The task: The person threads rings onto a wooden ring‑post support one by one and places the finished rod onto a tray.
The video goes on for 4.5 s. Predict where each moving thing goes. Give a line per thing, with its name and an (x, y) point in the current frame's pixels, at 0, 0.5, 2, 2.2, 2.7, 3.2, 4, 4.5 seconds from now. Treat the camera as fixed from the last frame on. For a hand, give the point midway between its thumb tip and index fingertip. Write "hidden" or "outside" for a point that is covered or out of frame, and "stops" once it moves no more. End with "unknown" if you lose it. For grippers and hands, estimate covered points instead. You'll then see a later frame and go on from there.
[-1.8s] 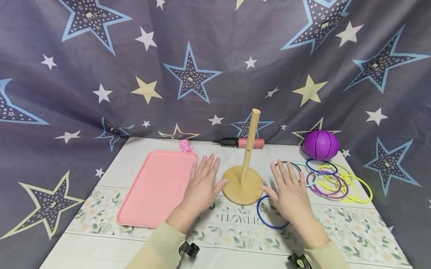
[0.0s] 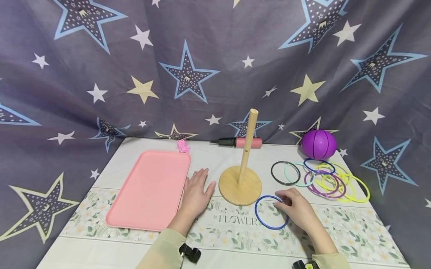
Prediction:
blue plastic ring: (271, 212) (275, 217) (278, 198) (280, 191) (280, 167) (275, 141) (251, 129) (249, 138)
left hand: (207, 175) (216, 179) unknown
right hand: (270, 198) (273, 203) (284, 188) (287, 183) (293, 162) (290, 141) (268, 130) (263, 139)

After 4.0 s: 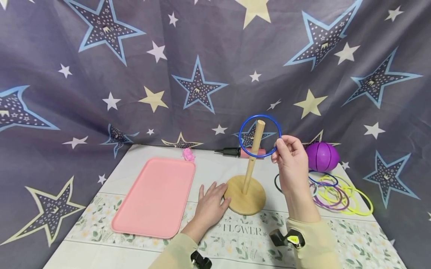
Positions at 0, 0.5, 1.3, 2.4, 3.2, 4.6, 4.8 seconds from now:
blue plastic ring: (260, 136) (257, 145) (254, 164) (249, 184) (247, 192) stops
right hand: (274, 139) (269, 148) (264, 165) (257, 180) (255, 186) (269, 178) (277, 177)

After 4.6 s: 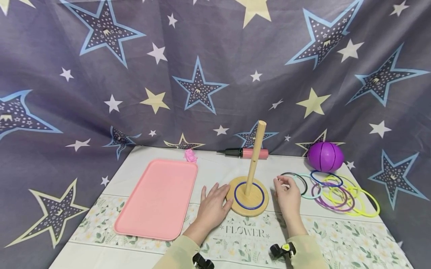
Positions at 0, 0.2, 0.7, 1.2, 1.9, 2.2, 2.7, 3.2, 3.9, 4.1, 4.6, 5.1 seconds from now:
black plastic ring: (293, 185) (293, 185) (293, 185) (292, 184) (292, 184) (292, 185) (291, 185) (291, 176) (294, 157) (297, 152) (302, 139) (290, 134)
right hand: (272, 178) (279, 177) (297, 178) (303, 181) (302, 185) (303, 185) (302, 184) (301, 175) (307, 156) (310, 151) (314, 137) (303, 130)

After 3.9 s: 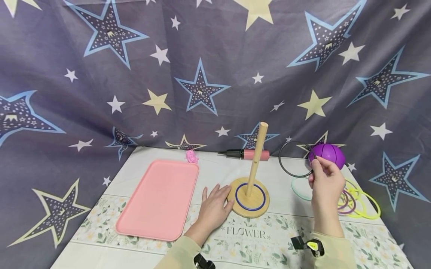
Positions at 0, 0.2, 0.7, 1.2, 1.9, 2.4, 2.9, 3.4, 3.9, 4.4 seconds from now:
black plastic ring: (296, 158) (299, 153) (304, 141) (292, 135) (272, 134) (266, 140) (261, 149) (259, 160) (257, 169) (254, 177)
right hand: (308, 158) (312, 152) (315, 139) (304, 131) (285, 131) (277, 136) (272, 145) (269, 156) (267, 167) (263, 173)

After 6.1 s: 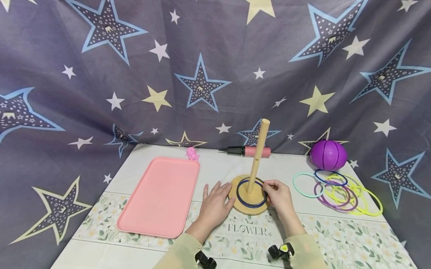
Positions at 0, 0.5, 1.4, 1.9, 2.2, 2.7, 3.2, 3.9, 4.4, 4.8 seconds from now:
blue plastic ring: (331, 177) (331, 177) (331, 177) (331, 177) (331, 177) (331, 177) (331, 177) (331, 177) (326, 182) (325, 184)
right hand: (258, 183) (258, 184) (257, 186) (258, 185) (258, 185) (262, 181) (291, 176) (318, 178) (315, 184) (326, 187)

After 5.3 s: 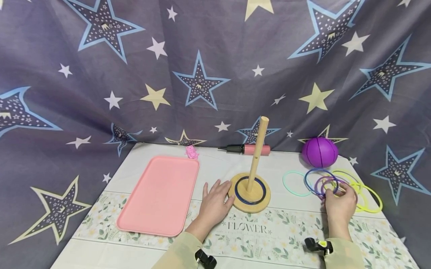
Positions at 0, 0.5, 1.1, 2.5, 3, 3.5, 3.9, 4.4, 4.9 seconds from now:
blue plastic ring: (321, 182) (318, 184) (314, 175) (302, 142) (290, 131) (272, 129) (265, 134) (260, 142) (259, 154)
right hand: (331, 186) (332, 186) (326, 175) (316, 136) (305, 123) (286, 122) (278, 127) (273, 138) (270, 150)

